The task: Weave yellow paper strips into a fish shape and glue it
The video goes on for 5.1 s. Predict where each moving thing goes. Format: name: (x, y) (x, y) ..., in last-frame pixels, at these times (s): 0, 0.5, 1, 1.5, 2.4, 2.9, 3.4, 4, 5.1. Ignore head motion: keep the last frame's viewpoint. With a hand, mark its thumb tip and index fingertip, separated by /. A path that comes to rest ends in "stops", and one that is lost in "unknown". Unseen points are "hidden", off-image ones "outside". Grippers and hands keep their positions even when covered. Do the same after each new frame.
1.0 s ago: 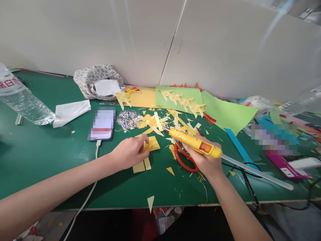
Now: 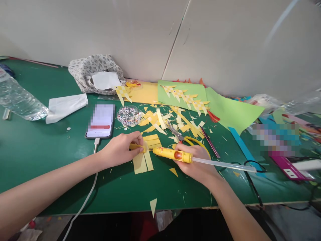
yellow hot glue gun: (174, 155) (172, 153) (173, 153) (190, 133) (190, 135) (190, 135) (190, 135) (190, 135) (188, 129)
woven yellow paper strips: (144, 151) (145, 150) (145, 151) (146, 151) (146, 151) (145, 151) (144, 151) (134, 159) (137, 154)
left hand: (140, 149)/(140, 146) (141, 149)/(140, 146) (141, 149)/(140, 147) (145, 147)/(141, 146) (141, 149)/(142, 146) (142, 149)/(142, 147) (139, 142)/(139, 141) (143, 145)/(140, 143) (137, 142)/(140, 144)
right hand: (175, 157)/(175, 158) (175, 156)/(175, 158) (175, 156)/(178, 158) (183, 141)/(187, 133) (156, 168)/(149, 162) (157, 165)/(149, 159) (153, 167)/(147, 160) (140, 182)/(139, 171) (185, 135)/(192, 133)

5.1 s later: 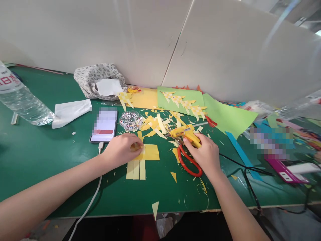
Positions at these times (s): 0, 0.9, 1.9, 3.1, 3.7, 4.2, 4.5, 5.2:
yellow hot glue gun: (187, 134) (169, 134) (165, 133) (169, 134) (180, 136) stops
woven yellow paper strips: (139, 157) (139, 157) (139, 157) (139, 157) (139, 157) (140, 157) (140, 157) (145, 165)
left hand: (139, 146)/(142, 148) (141, 147)/(139, 146) (141, 148)/(139, 145) (141, 148)/(139, 145) (142, 148)/(143, 132) (142, 149)/(139, 151) (142, 150)/(142, 149) (142, 153)/(138, 148)
right hand: (184, 139)/(191, 137) (172, 142)/(175, 135) (169, 142)/(173, 134) (168, 144)/(175, 134) (179, 141)/(185, 132) (160, 161)/(154, 159) (159, 162)/(155, 160) (162, 163)/(157, 162)

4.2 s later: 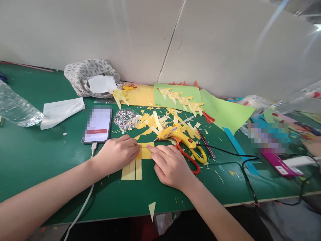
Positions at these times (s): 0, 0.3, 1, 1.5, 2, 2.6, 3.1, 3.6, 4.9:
woven yellow paper strips: (136, 157) (136, 157) (141, 164) (144, 170) (146, 175) (149, 145) (143, 166) (141, 171) (144, 147)
left hand: (138, 149)/(135, 150) (138, 149)/(138, 148) (138, 152)/(133, 148) (145, 156)/(140, 149) (143, 170)/(144, 163) (143, 157)/(147, 142) (145, 160)/(143, 158) (144, 166)/(145, 163) (147, 155)/(146, 142)
right hand: (157, 160)/(151, 158) (156, 161)/(152, 159) (158, 163)/(154, 161) (155, 158)/(156, 149) (155, 159)/(161, 143) (159, 158)/(169, 136) (157, 169)/(168, 148) (154, 180)/(166, 159) (166, 156)/(171, 148)

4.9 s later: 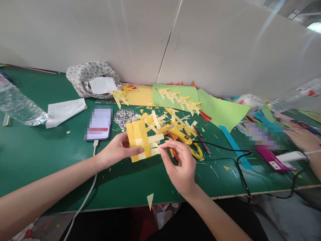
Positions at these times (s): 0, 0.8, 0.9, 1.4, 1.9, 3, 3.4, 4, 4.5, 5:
right hand: (162, 151)/(167, 142) (158, 153)/(158, 148) (158, 154)/(157, 149) (158, 153)/(155, 148) (157, 152)/(160, 141) (155, 152)/(156, 146) (153, 152)/(157, 146) (154, 152)/(159, 147) (150, 155)/(157, 147) (152, 152)/(159, 145)

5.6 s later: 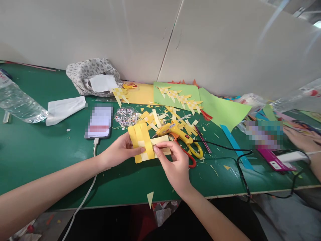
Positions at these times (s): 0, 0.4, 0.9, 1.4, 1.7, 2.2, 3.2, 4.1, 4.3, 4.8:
woven yellow paper strips: (144, 144) (145, 144) (145, 146) (144, 144) (146, 145) (148, 146) (144, 143) (141, 145) (141, 149) (137, 146)
left hand: (147, 148)/(145, 139) (147, 149)/(146, 139) (147, 152)/(146, 141) (147, 149)/(145, 141) (145, 153)/(148, 142) (145, 147)/(152, 143) (143, 141)/(145, 135) (147, 151)/(147, 141) (147, 154)/(147, 144) (144, 149)/(139, 140)
right hand: (157, 148)/(158, 147) (155, 147)/(162, 144) (154, 149)/(164, 148) (161, 152)/(164, 153) (147, 156)/(153, 149) (151, 156)/(149, 151) (160, 148)/(168, 145) (159, 151)/(165, 141) (158, 151)/(166, 140) (159, 148)/(167, 140)

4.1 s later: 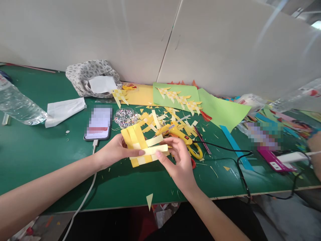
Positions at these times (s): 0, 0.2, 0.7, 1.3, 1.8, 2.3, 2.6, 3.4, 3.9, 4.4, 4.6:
yellow hot glue gun: (174, 131) (174, 131) (174, 131) (173, 131) (172, 130) (172, 131) (177, 126) (162, 134) stops
woven yellow paper strips: (140, 147) (140, 151) (136, 147) (133, 139) (134, 139) (135, 139) (137, 141) stops
left hand: (146, 153)/(146, 142) (146, 156)/(146, 145) (143, 150)/(138, 141) (130, 135)/(132, 117) (137, 148)/(133, 143) (135, 141)/(134, 142) (137, 142)/(134, 144) (134, 140)/(132, 141) stops
right hand: (158, 153)/(164, 142) (157, 153)/(165, 141) (158, 150)/(166, 141) (175, 139)/(177, 135) (172, 139)/(174, 134) (171, 138)/(178, 130) (175, 135)/(182, 127) (167, 141)/(166, 132) stops

